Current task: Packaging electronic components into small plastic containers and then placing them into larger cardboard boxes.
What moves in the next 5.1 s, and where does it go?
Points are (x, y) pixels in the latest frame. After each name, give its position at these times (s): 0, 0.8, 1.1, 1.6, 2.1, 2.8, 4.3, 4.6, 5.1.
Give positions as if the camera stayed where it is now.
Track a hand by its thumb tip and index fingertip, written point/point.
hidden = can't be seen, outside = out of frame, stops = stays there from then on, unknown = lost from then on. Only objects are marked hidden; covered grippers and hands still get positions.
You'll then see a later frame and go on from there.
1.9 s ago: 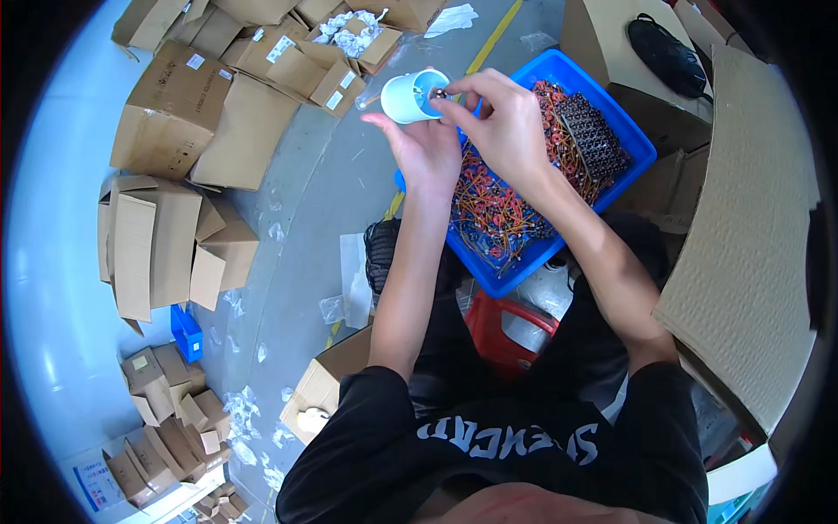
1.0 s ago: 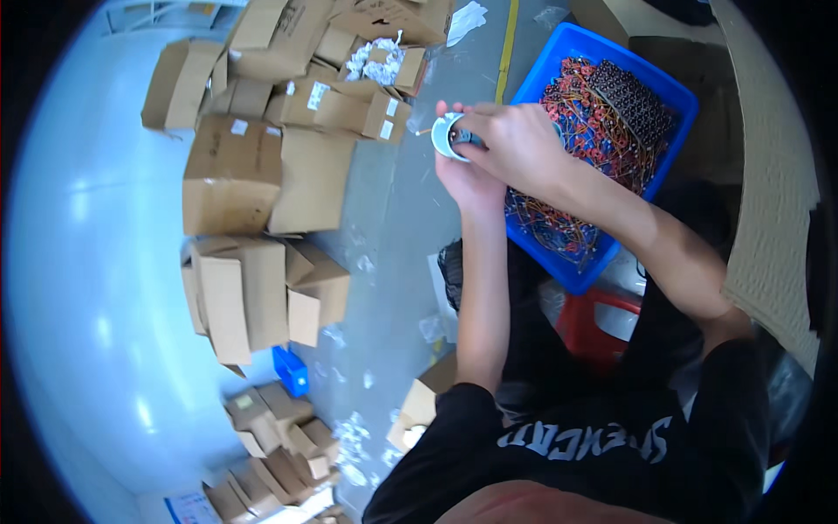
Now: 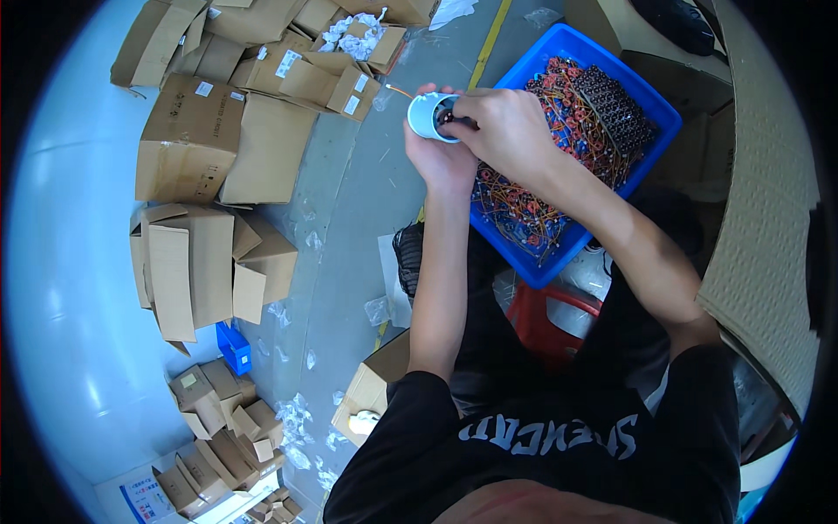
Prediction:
light blue cylindrical plastic housing: (432, 117) (436, 118) (437, 116) (431, 125) (441, 113) (474, 92) (509, 119) (521, 132) (587, 203)
light blue cylindrical plastic housing: hidden hidden hidden hidden hidden hidden (518, 140) (523, 157) (562, 286)
small motor coil with orange wire: (445, 117) (446, 118) (447, 116) (443, 125) (448, 115) hidden (510, 124) hidden hidden
left hand: (408, 108)/(426, 87) (411, 108)/(433, 93) (411, 108)/(432, 93) (405, 118)/(428, 100) (415, 105)/(442, 89) (460, 93)/(456, 81) (500, 108)/(493, 104) (515, 140)/(507, 132) (430, 106)/(432, 102)
right hand: (451, 125)/(458, 117) (449, 129)/(455, 118) (452, 126)/(456, 119) (449, 132)/(448, 124) (461, 129)/(461, 117) (476, 103)/(478, 68) (510, 116)/(518, 95) (530, 133)/(532, 126) (598, 277)/(604, 267)

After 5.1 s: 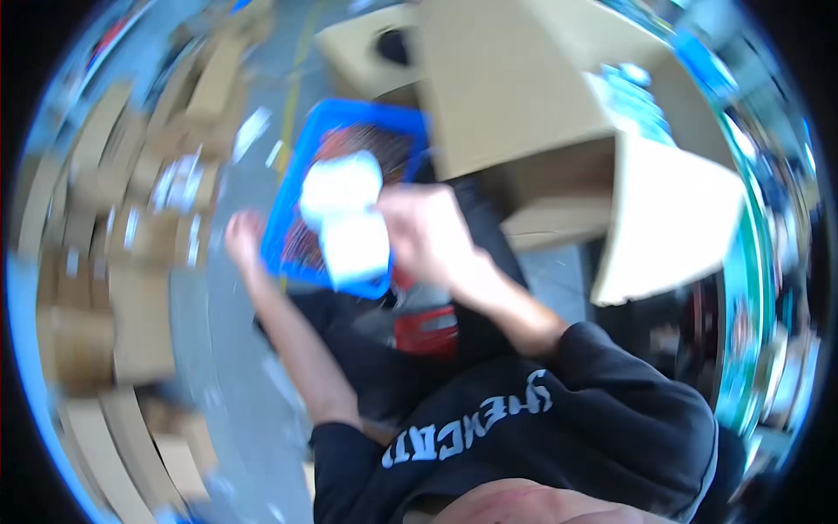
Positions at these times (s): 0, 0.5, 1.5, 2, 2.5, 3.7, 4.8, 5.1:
light blue cylindrical plastic housing: (340, 187) (738, 224) hidden hidden hidden hidden hidden hidden
light blue cylindrical plastic housing: (356, 246) (749, 220) hidden hidden hidden hidden hidden hidden
light blue cylindrical plastic housing: hidden hidden hidden hidden (656, 45) (317, 196) (283, 171) (283, 173)
light blue cylindrical plastic housing: hidden hidden hidden hidden (673, 88) (327, 176) stops
left hand: (242, 213)/(244, 210) (252, 216)/(257, 223) (291, 203)/(290, 212) (308, 222)/(308, 230) (313, 206)/(311, 207) (320, 196)/(301, 191) (300, 175)/(273, 154) (297, 181)/(274, 157)
right hand: (382, 228)/(379, 218) (750, 232)/(746, 227) (709, 112)/(708, 107) (628, 105)/(622, 99) (686, 84)/(677, 61) (342, 148)/(337, 151) (293, 160)/(291, 169) (295, 158)/(292, 168)

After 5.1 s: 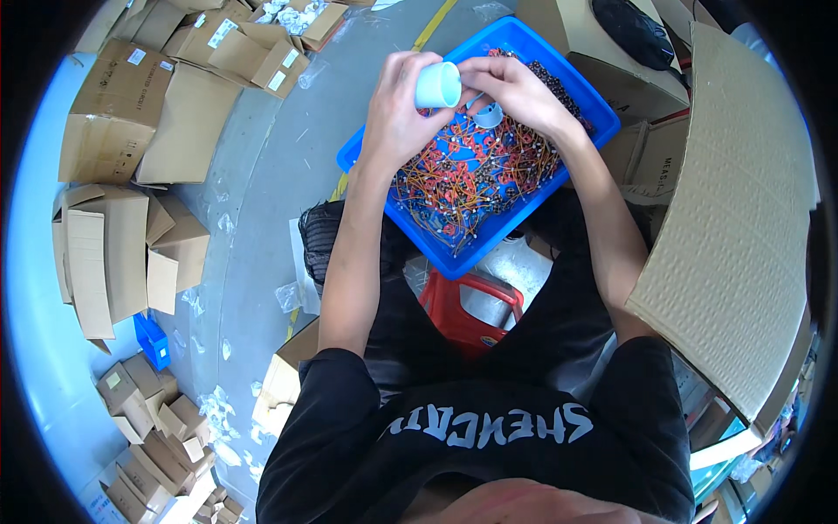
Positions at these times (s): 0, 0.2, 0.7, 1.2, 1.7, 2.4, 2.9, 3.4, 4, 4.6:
light blue cylindrical plastic housing: (437, 85) (448, 90) (434, 83) (413, 81) (361, 64) (388, 72) (391, 73) (387, 71) (413, 56) (406, 59)
small motor coil with orange wire: hidden hidden hidden (491, 140) (454, 103) (450, 22) (450, 30) (425, 54) (435, 40) (435, 49)
left hand: (448, 104)/(437, 60) (455, 109)/(450, 65) (451, 102)/(435, 56) (423, 74)/(409, 58) (326, 58)/(354, 48) (342, 75)/(378, 40) (343, 73)/(385, 42) (336, 69)/(394, 40) (365, 57)/(411, 45) (366, 56)/(403, 45)
right hand: (463, 78)/(451, 84) (461, 90)/(465, 96) (494, 72)/(487, 76) (495, 153)/(495, 140) (453, 110)/(451, 108) (430, 51)/(432, 36) (422, 64)/(427, 44) (408, 83)/(413, 64) (428, 68)/(436, 52) (427, 70)/(437, 46)

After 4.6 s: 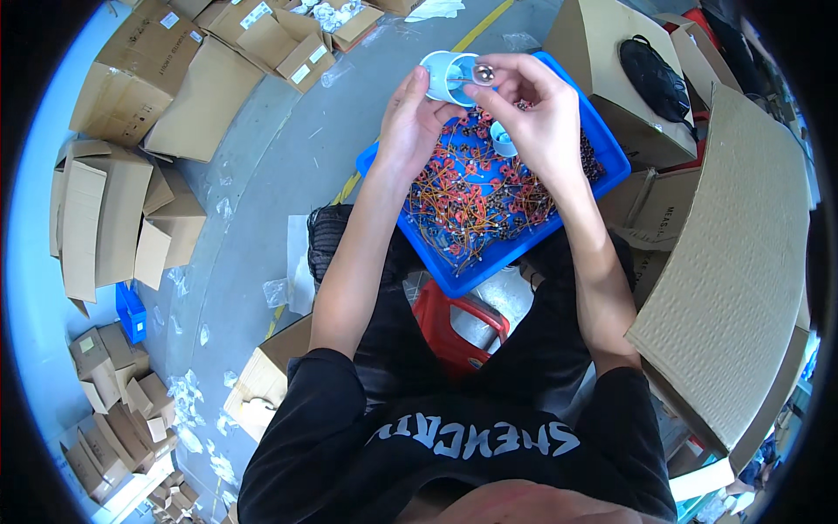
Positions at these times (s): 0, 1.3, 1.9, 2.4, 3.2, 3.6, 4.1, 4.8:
light blue cylindrical plastic housing: (450, 77) (431, 92) (429, 94) (428, 106) (440, 118) (442, 116) (469, 106) (487, 113)
small motor coil with orange wire: (483, 75) (449, 91) (443, 93) (443, 104) (438, 117) hidden hidden (483, 111)
left hand: (413, 67)/(448, 64) (414, 83)/(435, 71) (389, 71)/(431, 55) (397, 83)/(434, 78) (414, 82)/(453, 89) (411, 83)/(447, 85) (434, 67)/(466, 70) (477, 105)/(467, 94)
right hand: (473, 93)/(485, 71) (449, 111)/(459, 97) (442, 109)/(450, 90) (441, 118)/(448, 107) (432, 123)/(447, 81) (434, 126)/(444, 81) (471, 112)/(470, 74) (504, 122)/(511, 97)

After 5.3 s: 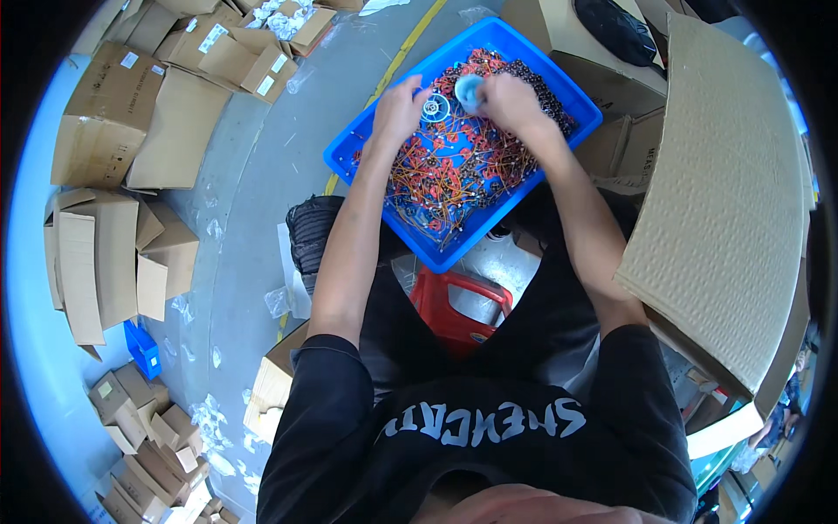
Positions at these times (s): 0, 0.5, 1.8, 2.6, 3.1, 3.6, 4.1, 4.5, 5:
light blue cylindrical plastic housing: (435, 109) (419, 102) stops
light blue cylindrical plastic housing: (471, 93) (366, 53) (371, 70) (388, 83) (389, 87) (387, 102) (353, 79) (367, 81) (360, 78)
small motor coil with orange wire: hidden hidden (452, 44) (466, 44) (442, 51) (437, 62) (420, 75) (418, 79) (400, 103)
left hand: (429, 84)/(421, 77) (337, 45)/(371, 36) (337, 53)/(386, 37) (364, 51)/(382, 46) (414, 70)/(413, 55) (405, 76)/(410, 75) (320, 66)/(342, 53) (332, 63)/(355, 52) (315, 67)/(349, 48)
right hand: (486, 105)/(483, 99) (453, 67)/(452, 71) (461, 45)/(451, 34) (409, 81)/(411, 65) (423, 84)/(419, 65) (440, 74)/(437, 51) (415, 94)/(425, 68) (414, 93)/(426, 73) (402, 116)/(407, 93)

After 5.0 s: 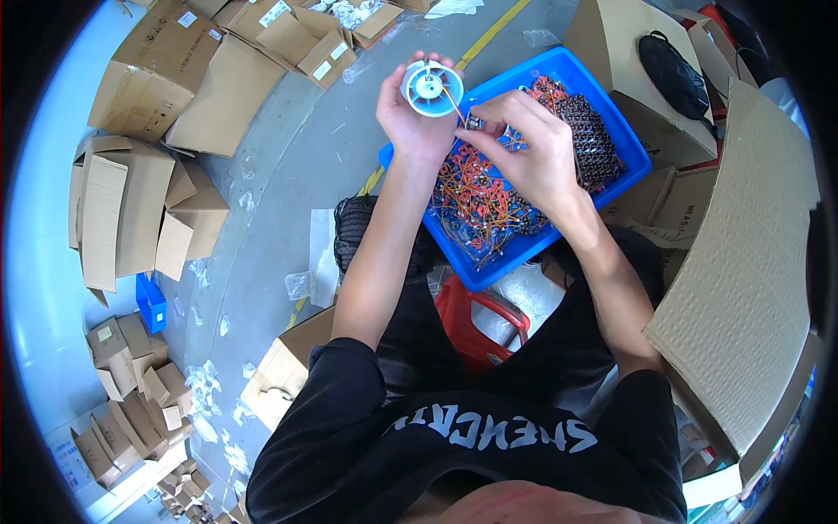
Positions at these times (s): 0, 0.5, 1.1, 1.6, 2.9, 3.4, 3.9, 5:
light blue cylindrical plastic housing: (432, 88) (458, 85) (459, 94) (454, 97) (457, 99) (453, 103) (459, 100) (500, 113)
small motor coil with orange wire: (471, 123) (488, 102) (482, 94) (470, 94) (486, 109) (474, 106) (459, 98) hidden
left hand: (387, 67)/(424, 55) (385, 65)/(464, 50) (441, 70)/(477, 50) (433, 72)/(473, 59) (423, 65)/(472, 73) (433, 76)/(471, 79) (432, 71)/(477, 64) (473, 74)/(480, 81)
right hand: (471, 136)/(481, 115) (475, 120)/(494, 101) (476, 109)/(492, 93) (480, 112)/(488, 99) (479, 119)/(487, 110) (475, 116)/(474, 103) (474, 116)/(488, 84) (490, 125)/(502, 90)

